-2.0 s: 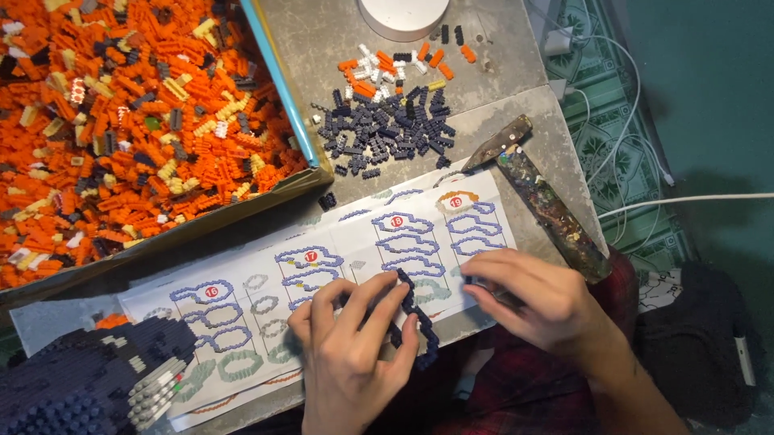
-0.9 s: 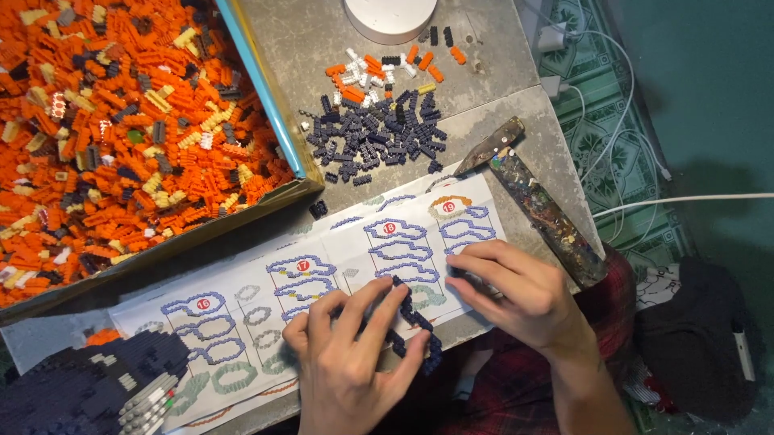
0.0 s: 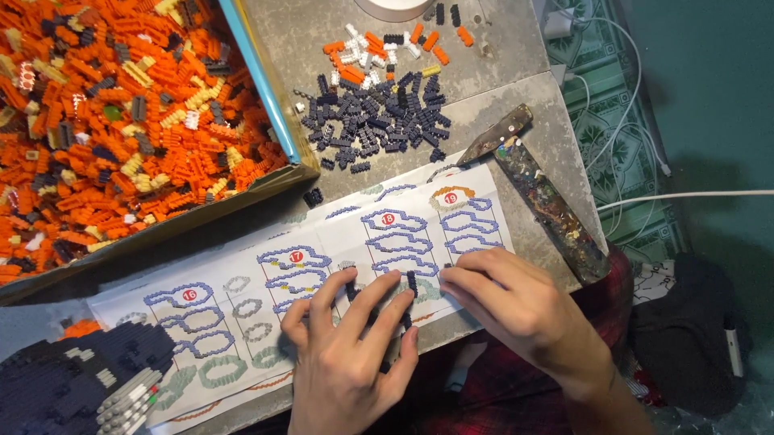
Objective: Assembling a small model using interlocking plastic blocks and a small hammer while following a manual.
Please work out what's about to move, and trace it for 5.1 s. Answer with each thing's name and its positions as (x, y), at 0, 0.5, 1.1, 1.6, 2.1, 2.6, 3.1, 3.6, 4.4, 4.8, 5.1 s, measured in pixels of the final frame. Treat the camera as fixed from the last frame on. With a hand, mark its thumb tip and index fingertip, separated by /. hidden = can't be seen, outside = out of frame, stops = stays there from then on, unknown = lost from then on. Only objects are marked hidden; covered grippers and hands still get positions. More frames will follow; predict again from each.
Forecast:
dark navy block outline assembly: (389, 314) (390, 317) (388, 318) (388, 320) (387, 321) (367, 314) (390, 320) (389, 318) (388, 321) (387, 323) (394, 318)
small dark navy brick: (447, 268) (436, 275) (416, 269) stops
left hand: (412, 325)/(407, 293) (407, 323)/(409, 293) (406, 323)/(408, 293) (405, 323)/(408, 294) (406, 324)/(409, 290) (417, 339)/(396, 298) (408, 320)/(410, 289) (408, 320)/(409, 289) (407, 321)/(410, 288) (408, 323)/(408, 289) (411, 344)/(413, 295)
right hand: (447, 290)/(446, 275) (440, 293)/(441, 282) (425, 284)/(423, 274) (424, 284)/(422, 272) (426, 287)/(424, 277) (424, 309)/(424, 311) (422, 293)/(418, 273) (422, 281)/(423, 270) (428, 289)/(425, 276) (420, 296)/(414, 277) (439, 297)/(434, 279)

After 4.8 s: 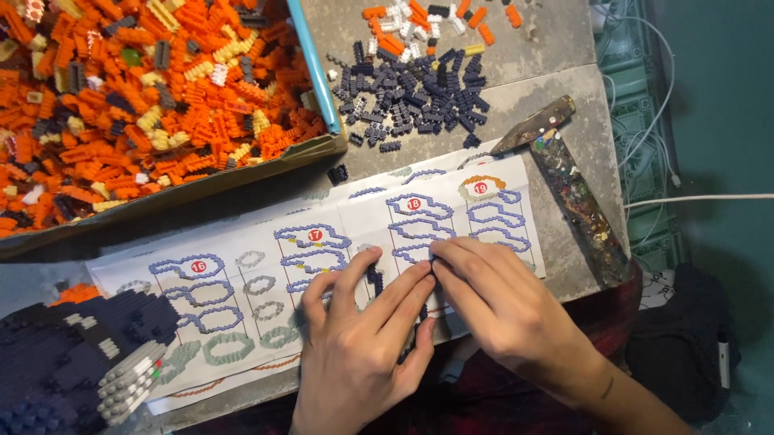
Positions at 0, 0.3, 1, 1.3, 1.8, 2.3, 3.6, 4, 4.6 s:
dark navy block outline assembly: (405, 311) (412, 306) (440, 281) (450, 284) (445, 267) (369, 255) (372, 264) (372, 262) (387, 269)
small dark navy brick: (472, 141) (472, 141) (472, 141) (472, 141) (471, 134) hidden (403, 319) (400, 320) hidden
left hand: (426, 312)/(430, 277) (426, 334)/(434, 284) (410, 301)/(414, 277) (387, 286)/(382, 253) (387, 277)/(381, 283) (388, 319)/(375, 339) (393, 321)/(391, 304) (393, 321)/(389, 305) (371, 328)/(376, 313)
right hand: (444, 285)/(438, 265) (461, 287)/(458, 269) (433, 271)/(429, 247) (471, 136)/(479, 127) (454, 129)/(465, 124) (428, 341)/(424, 334) (413, 326)/(412, 326) (411, 331)/(407, 327) (432, 294)/(433, 266)

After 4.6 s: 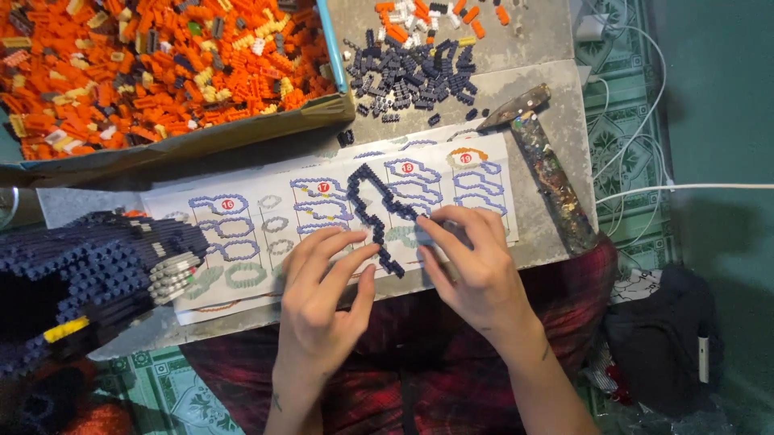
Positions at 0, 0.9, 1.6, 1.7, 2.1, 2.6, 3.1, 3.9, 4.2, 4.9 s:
dark navy block outline assembly: (385, 217) (424, 254) (430, 253) (430, 252) (438, 248) (424, 242) (441, 247) (422, 240) stops
small dark navy brick: (434, 120) (434, 120) (434, 120) (434, 120) (434, 120) hidden hidden (391, 202) stops
left hand: (367, 262)/(372, 248) (387, 239)/(392, 217) (378, 225)/(378, 213) (379, 227)/(378, 214) (380, 228)/(381, 209) (431, 127)/(430, 116) (398, 211)/(392, 203) (386, 213)/(384, 209) stops
right hand: (421, 246)/(423, 219) (422, 289)/(427, 251) (429, 282)/(438, 255) (429, 279)/(439, 254) (429, 282)/(437, 243) (417, 212)/(420, 203) (428, 221)/(430, 213) (404, 211)/(409, 207) stops

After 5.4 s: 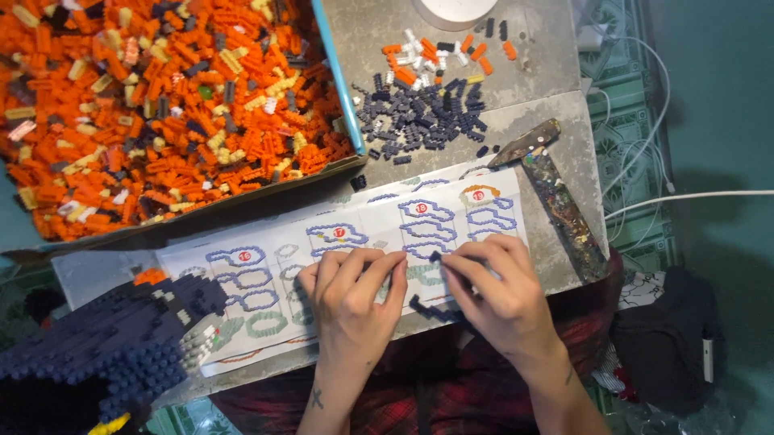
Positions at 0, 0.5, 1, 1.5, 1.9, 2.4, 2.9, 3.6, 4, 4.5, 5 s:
dark navy block outline assembly: (457, 294) (468, 289) (475, 296) (472, 297) (472, 297) (474, 293) (474, 292) (472, 292) (468, 291) (460, 289) (451, 286)
left hand: (402, 260)/(402, 259) (404, 264)/(403, 256) (400, 265)/(402, 256) (399, 262)/(402, 254) (399, 229)/(395, 212) (427, 168)/(435, 163) (427, 147)/(431, 144) (418, 265)/(420, 253) (408, 262)/(405, 234) (414, 259)/(412, 247) (414, 258)/(412, 247)
right hand: (445, 268)/(448, 257) (451, 261)/(454, 253) (456, 267)/(461, 261) (450, 266)/(456, 259) (447, 267)/(455, 258) (451, 263)/(452, 261) (447, 264)/(450, 257) (444, 264)/(449, 254) (440, 267)/(446, 250) (437, 263)/(441, 251) (433, 259)/(435, 249)

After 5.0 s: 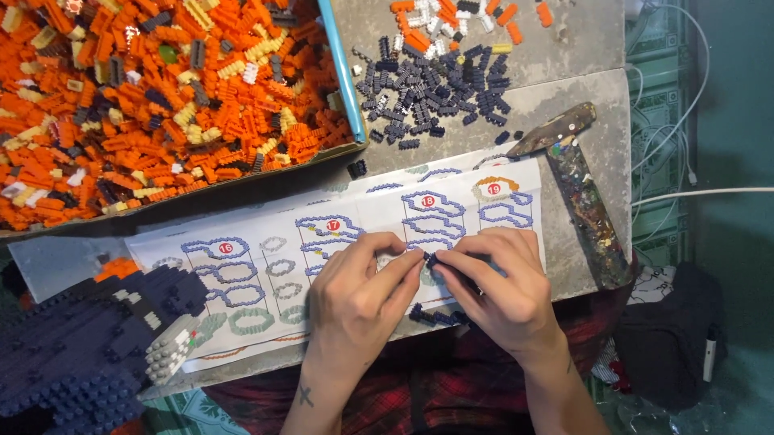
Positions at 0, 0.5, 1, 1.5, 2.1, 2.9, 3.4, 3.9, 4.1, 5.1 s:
dark navy block outline assembly: (458, 295) (456, 293) (457, 294) (459, 294) (465, 293) (478, 297) (479, 299) (481, 296) (483, 295) (468, 299)
small dark navy brick: (409, 144) (409, 144) (409, 144) (409, 144) (409, 144) (409, 144) (409, 144) hidden hidden (430, 259)
left hand: (419, 261)/(417, 248) (418, 262)/(416, 251) (418, 260)/(416, 249) (422, 262)/(422, 254) (413, 269)/(423, 251) (382, 258)/(384, 238) (406, 170)/(415, 153) (408, 168)/(411, 163) (403, 230)/(405, 226) (419, 265)/(419, 258)

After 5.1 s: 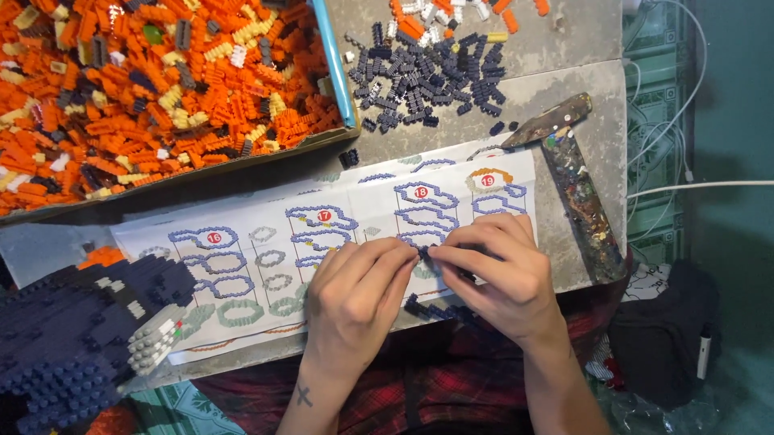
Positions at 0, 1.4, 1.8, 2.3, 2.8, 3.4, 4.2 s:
dark navy block outline assembly: (460, 291) (470, 291) (471, 291) (467, 292) (470, 299) stops
left hand: (411, 257)/(410, 250) (420, 263)/(429, 248) (417, 267)/(427, 249) (353, 220)/(354, 193) (351, 222)/(343, 192) (415, 139)/(416, 159) (404, 275)/(408, 261)
right hand: (437, 259)/(436, 251) (446, 265)/(445, 255) (449, 264)/(445, 254) (443, 269)/(444, 257) (441, 274)/(446, 261) (451, 270)/(453, 255) (443, 276)/(441, 254)

